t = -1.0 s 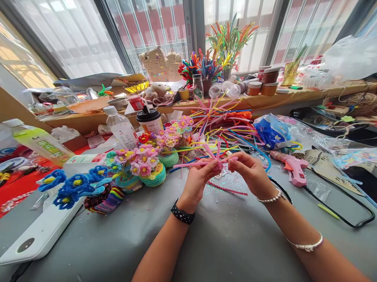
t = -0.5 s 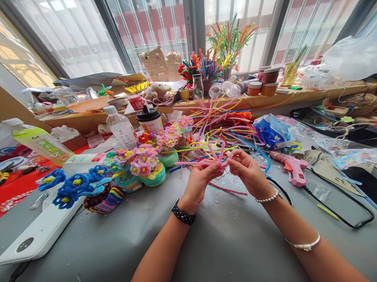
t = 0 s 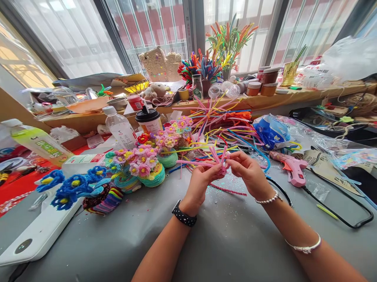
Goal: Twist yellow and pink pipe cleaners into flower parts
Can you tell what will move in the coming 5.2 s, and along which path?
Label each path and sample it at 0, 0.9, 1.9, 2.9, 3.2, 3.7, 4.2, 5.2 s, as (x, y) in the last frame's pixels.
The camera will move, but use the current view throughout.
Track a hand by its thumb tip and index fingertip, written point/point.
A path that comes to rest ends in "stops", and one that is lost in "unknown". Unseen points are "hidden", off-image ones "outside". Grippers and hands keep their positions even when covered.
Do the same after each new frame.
left hand: (222, 165)/(224, 166) (220, 163)/(219, 167) (218, 161)/(221, 165) (223, 167)/(224, 165) (218, 163)/(222, 164) (219, 165)/(221, 167) (221, 166)/(221, 164) (219, 165)/(210, 162)
right hand: (229, 161)/(228, 161) (226, 164)/(226, 159) (227, 169)/(219, 167) (225, 164)/(225, 167) (226, 163)/(225, 165) (223, 167)/(224, 172) (224, 165)/(225, 168) (226, 169)/(220, 167)

